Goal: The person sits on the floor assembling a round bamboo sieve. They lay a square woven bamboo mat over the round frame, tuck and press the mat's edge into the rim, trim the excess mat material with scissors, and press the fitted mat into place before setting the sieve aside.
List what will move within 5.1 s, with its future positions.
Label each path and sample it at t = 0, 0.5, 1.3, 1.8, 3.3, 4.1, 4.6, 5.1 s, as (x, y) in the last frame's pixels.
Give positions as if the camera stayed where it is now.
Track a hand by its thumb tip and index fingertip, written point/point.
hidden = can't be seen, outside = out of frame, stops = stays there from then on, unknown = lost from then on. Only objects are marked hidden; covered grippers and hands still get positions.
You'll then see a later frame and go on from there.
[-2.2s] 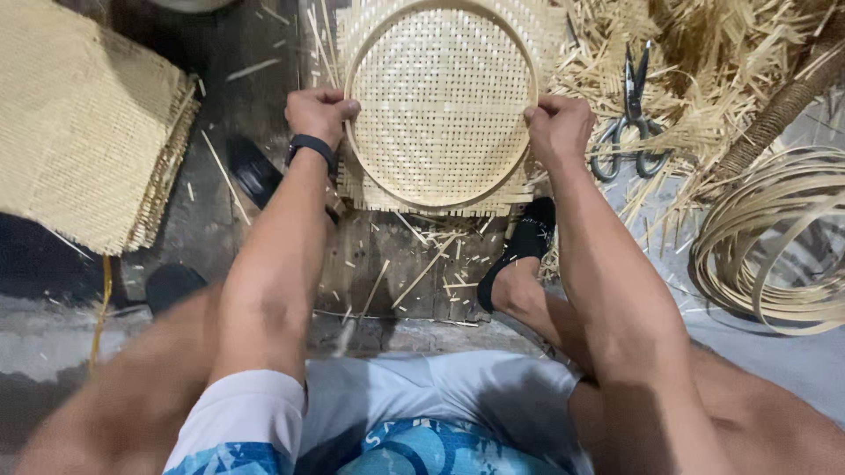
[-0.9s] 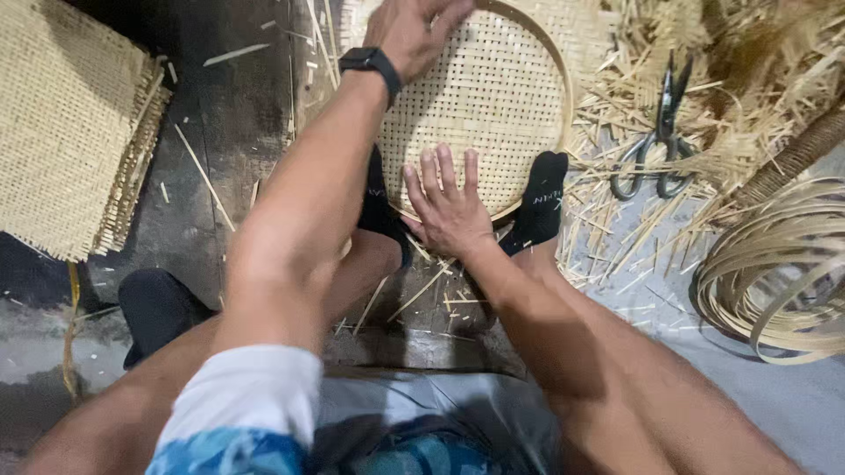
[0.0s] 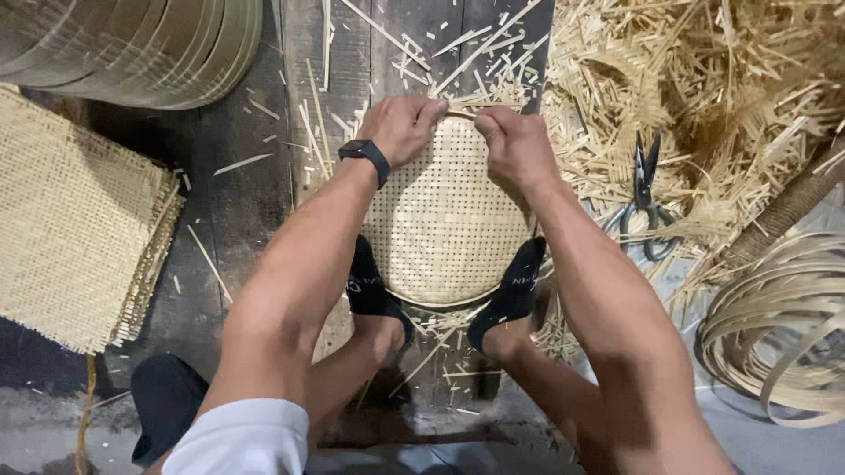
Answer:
woven bamboo mat: (442, 211) (444, 209) (434, 168) (409, 186) hidden hidden hidden hidden
round bamboo hoop: (442, 208) (444, 208) (434, 169) (408, 187) (420, 210) (439, 203) (461, 196) (467, 196)
round wooden mold: hidden hidden hidden (408, 193) (422, 209) (440, 202) (460, 194) (465, 197)
metal scissors: (643, 205) (643, 205) (643, 205) (643, 205) (643, 205) (614, 238) (565, 213) (575, 204)
left hand: (442, 103)/(434, 125) (439, 98)/(426, 123) (306, 151)/(313, 154) (306, 147)/(328, 146) (472, 222)/(430, 167) (474, 252)/(479, 184) (492, 242)/(497, 177) (489, 252)/(511, 189)
right hand: (483, 120)/(479, 119) (521, 134)/(512, 166) (723, 167)/(740, 186) (498, 187)/(494, 176) (812, 129)/outside (588, 262)/(589, 246) (564, 224)/(589, 219) (572, 214)/(608, 210)

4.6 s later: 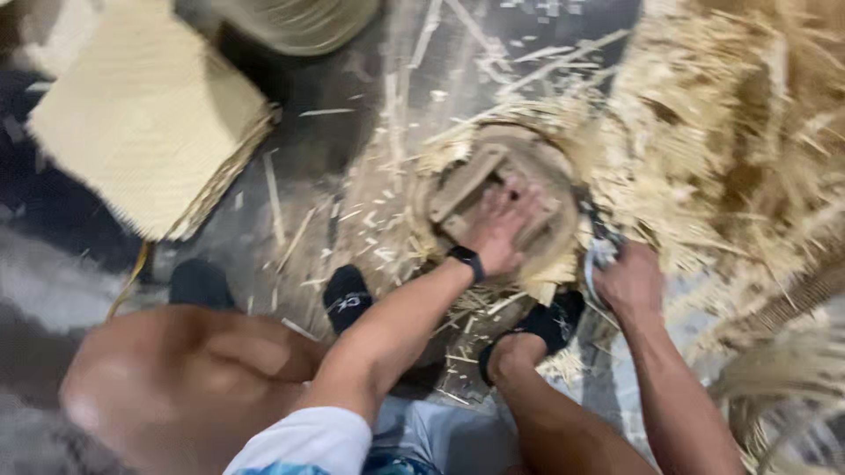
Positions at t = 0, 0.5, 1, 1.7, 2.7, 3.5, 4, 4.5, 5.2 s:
round bamboo hoop: (502, 205) (506, 208) (485, 212) (477, 218) (471, 224) (468, 222) (461, 215) (456, 208) (464, 217)
round wooden mold: (502, 202) (506, 207) (483, 212) (474, 217) (470, 222) (467, 220) (462, 214) (456, 207) (466, 215)
metal scissors: (598, 237) (609, 233) (599, 234) (585, 218) (572, 212) (577, 207) (578, 219) stops
left hand: (520, 255)/(540, 193) (514, 266)/(551, 208) (541, 235)/(496, 194) (511, 265)/(496, 206) (459, 283)/(495, 236) (498, 273)/(510, 195) (452, 285)/(511, 229) (502, 252)/(480, 201) (466, 284)/(490, 231)
right hand: (593, 258)/(618, 260) (602, 251)/(638, 257) (593, 256)/(623, 245) (579, 238)/(596, 230) (578, 235)/(598, 233) (580, 231)/(594, 221) (575, 236)/(590, 240) (587, 241)/(591, 235) (581, 227)/(595, 223)

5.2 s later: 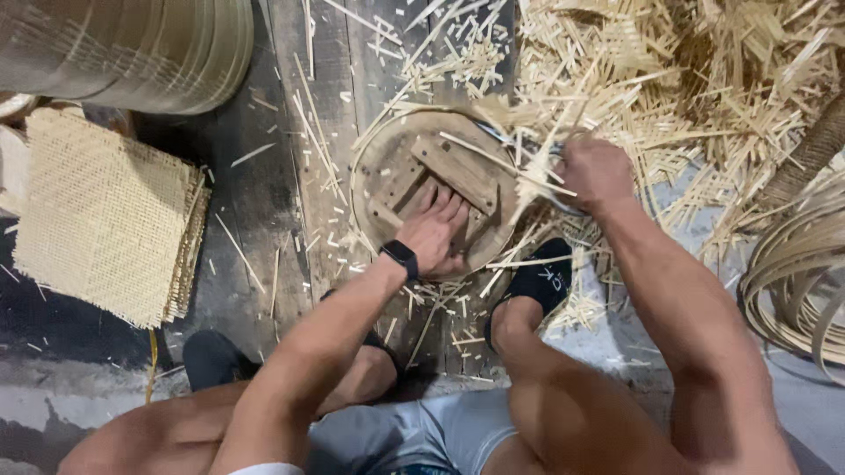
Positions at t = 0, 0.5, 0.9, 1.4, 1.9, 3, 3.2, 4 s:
round bamboo hoop: (437, 197) (438, 198) (433, 203) (431, 211) (429, 214) (444, 163) (435, 140) (396, 100)
round wooden mold: (437, 194) (436, 197) (433, 205) (430, 215) (430, 215) (443, 165) (439, 145) (498, 186)
metal scissors: (535, 156) (540, 156) (578, 145) (583, 176) (589, 181) stops
left hand: (460, 262)/(464, 202) (432, 268)/(459, 219) (409, 269)/(448, 236) (466, 126)/(458, 126) (448, 125)/(435, 112) (394, 222)/(386, 215) (396, 213)/(375, 199) (322, 132)/(290, 99)
right hand: (555, 163)/(569, 153) (555, 158)/(575, 140) (568, 161)/(586, 149) (551, 213)/(571, 202) (504, 222)/(510, 227) (519, 189)/(535, 173) (494, 184)/(491, 160) (578, 182)/(530, 165)

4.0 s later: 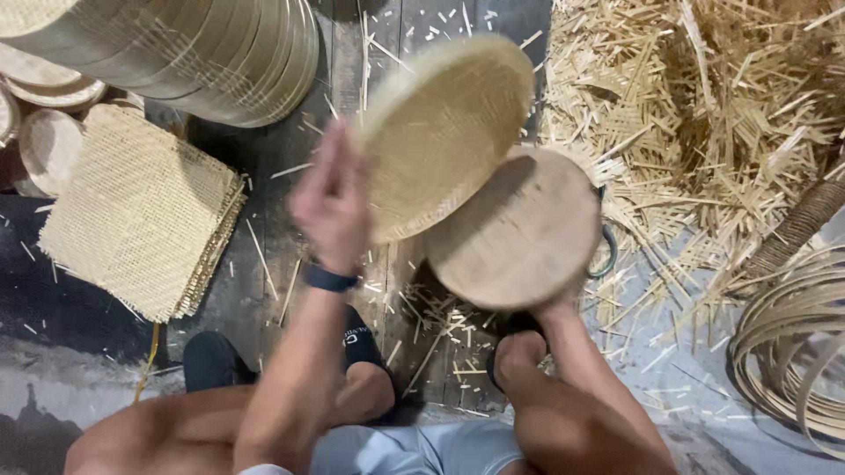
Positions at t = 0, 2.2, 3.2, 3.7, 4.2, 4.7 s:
round wooden mold: (512, 227) (459, 187) stops
woven bamboo mat: (139, 211) (139, 211) (184, 205) (169, 206) (311, 178) (422, 171)
right hand: (584, 233)/(540, 214) (534, 275)/(542, 278) (546, 274)/(553, 276) (543, 268)/(549, 269) (539, 266)/(547, 259) (528, 219)/(546, 212)

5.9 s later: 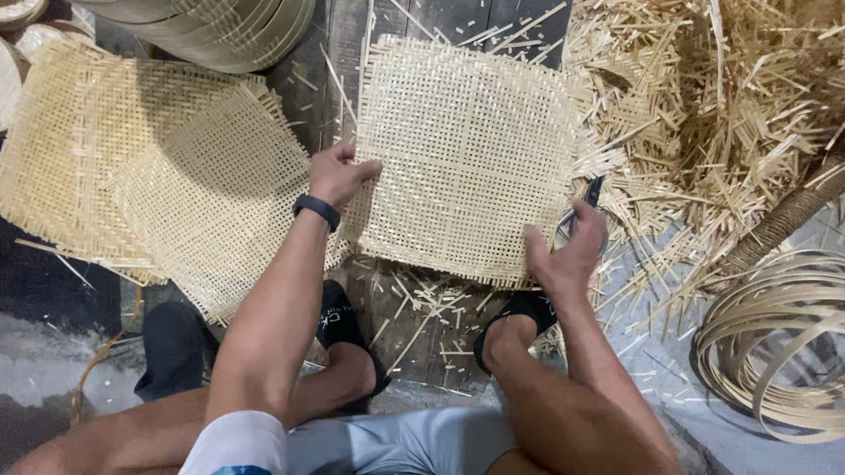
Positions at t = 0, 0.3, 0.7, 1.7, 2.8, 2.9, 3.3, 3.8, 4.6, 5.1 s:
woven bamboo mat: (469, 161) (460, 156) (508, 158) (460, 164) stops
round bamboo hoop: hidden hidden hidden (816, 360) (532, 162) (518, 178) (498, 186) (462, 161) stops
left hand: (380, 166)/(365, 153) (377, 181)/(364, 172) (451, 237)/(447, 231) (311, 156)/(275, 128) (374, 120)/(398, 133) (372, 121)/(390, 146) (354, 130)/(364, 165) (374, 146)/(366, 141) stops
right hand: (522, 229)/(559, 203) (455, 219)/(465, 173) (462, 232)/(472, 187) (742, 356)/(767, 360) (719, 132)/(665, 155) (696, 124)/(652, 165) (659, 130)/(639, 163) (553, 158)/(559, 145) (550, 159)/(559, 152) (547, 163)/(555, 153)

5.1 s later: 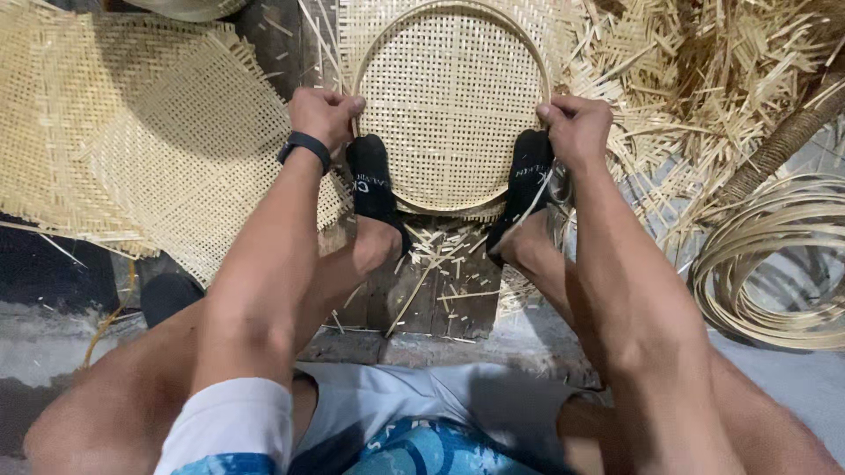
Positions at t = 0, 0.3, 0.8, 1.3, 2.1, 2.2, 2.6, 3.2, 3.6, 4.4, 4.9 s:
round wooden mold: hidden hidden hidden hidden hidden hidden (434, 118) (450, 135) (458, 151) (445, 161) (454, 148)
metal scissors: (582, 156) (582, 156) (582, 156) (582, 156) (582, 156) (582, 156) (582, 156) (582, 156) (582, 156) (570, 166) (595, 201)
woven bamboo mat: (449, 103) (451, 103) (449, 114) (445, 132) (447, 102) (447, 102) (436, 111) hidden hidden hidden hidden
round bamboo hoop: (452, 108) (453, 113) (452, 124) (445, 137) (447, 104) (447, 104) (435, 113) (451, 139) (458, 152) (445, 161) (454, 149)
left hand: (359, 100)/(347, 101) (437, 25)/(428, 4) (447, 16)/(439, 26) (446, 25)/(431, 50) (359, 48)/(348, 54) (339, 72)/(321, 77) (318, 71)/(318, 78) (306, 66)/(346, 85) (422, 141)/(379, 106) (485, 171)/(435, 112) (502, 195)/(489, 112)
right hand: (539, 104)/(547, 93) (408, 207)/(425, 143) (473, 71)/(475, 32) (527, 50)/(527, 81) (677, 57)/(690, 77) (725, 106)/(737, 122) (532, 127)/(536, 131) (577, 120)/(553, 115) (512, 148)/(527, 118) (561, 184)/(584, 174) (573, 221)/(587, 212)

